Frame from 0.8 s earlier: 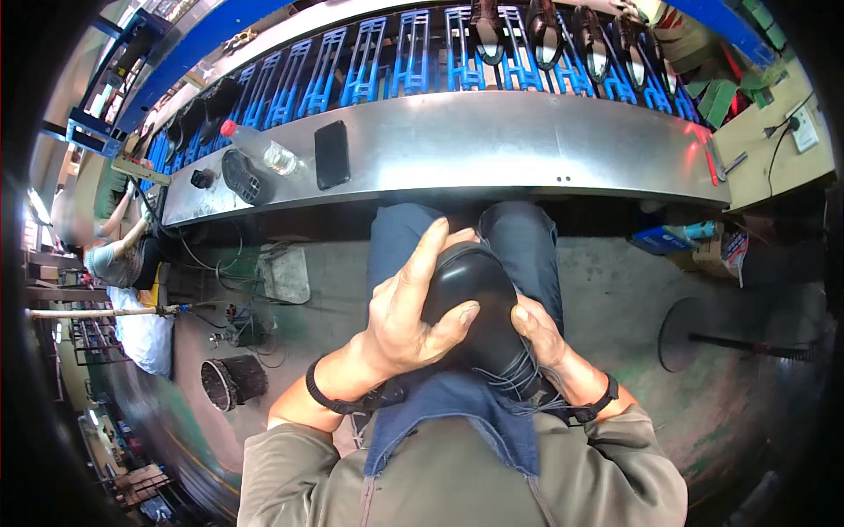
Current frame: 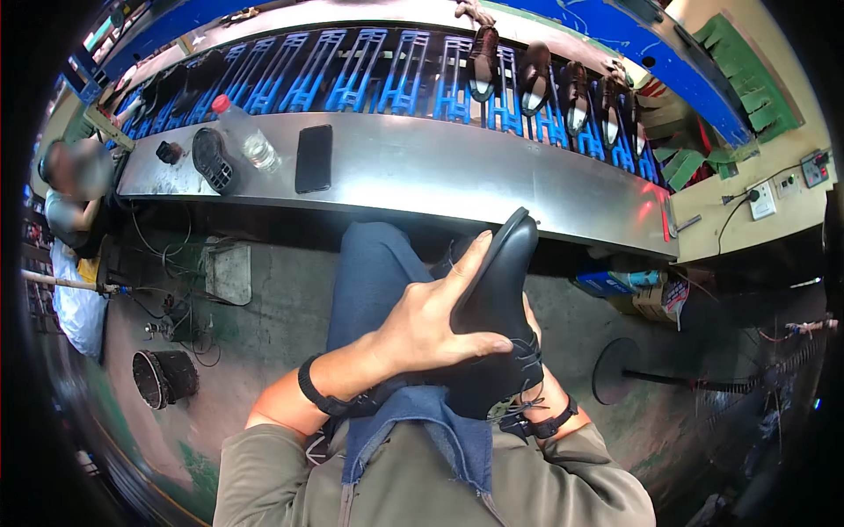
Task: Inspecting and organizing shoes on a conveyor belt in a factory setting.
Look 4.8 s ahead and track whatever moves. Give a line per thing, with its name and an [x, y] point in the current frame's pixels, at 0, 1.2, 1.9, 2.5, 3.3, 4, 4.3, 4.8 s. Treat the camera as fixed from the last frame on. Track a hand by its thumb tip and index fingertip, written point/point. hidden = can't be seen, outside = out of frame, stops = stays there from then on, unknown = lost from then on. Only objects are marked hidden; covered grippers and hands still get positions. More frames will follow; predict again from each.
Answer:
black leather lace-up shoe: [498, 316] [414, 314] [448, 304] [453, 258] [471, 286] [502, 327] [448, 303] [478, 311]
left hand: [502, 345]/[483, 231] [377, 249]/[425, 263] [419, 328]/[400, 270] [452, 268]/[439, 239] [476, 333]/[474, 240] [466, 355]/[473, 274] [424, 282]/[429, 239] [404, 295]/[430, 292]
right hand: [524, 289]/[477, 279] [443, 358]/[460, 305] [428, 269]/[437, 211] [462, 267]/[470, 233] [487, 304]/[460, 272] [569, 287]/[527, 240] [451, 262]/[456, 205] [543, 337]/[527, 307]

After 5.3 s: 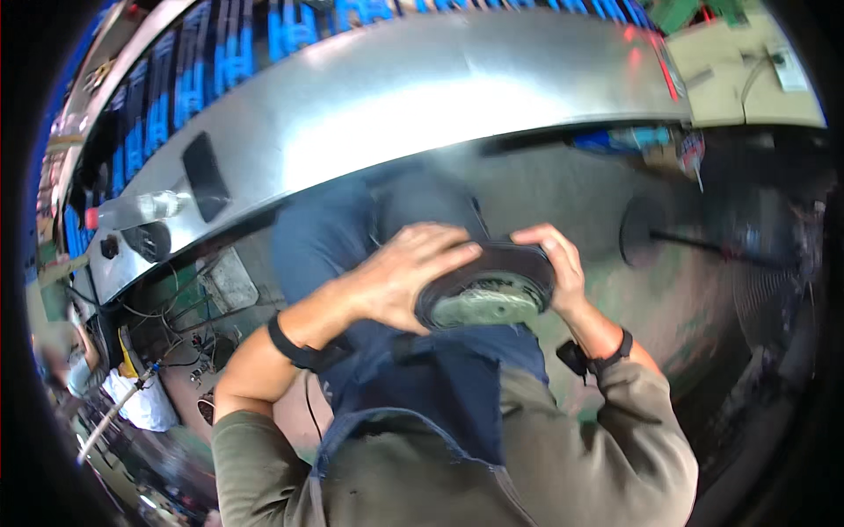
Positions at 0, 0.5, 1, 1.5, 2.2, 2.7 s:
black leather lace-up shoe: [468, 279] [194, 48] [198, 39] stops
dark leather shoe upper on a last: outside outside [407, 34] [472, 75] [612, 412] [534, 356]
black rubber shoe sole: hidden hidden hidden hidden [349, 307] [333, 344]
left hand: [438, 326]/[474, 246] [207, 45]/[189, 47] outside unknown
right hand: [551, 232]/[516, 235] [302, 8]/outside [454, 100]/[450, 59] [463, 136]/[484, 102] [473, 213]/[514, 123] [538, 281]/[484, 285]

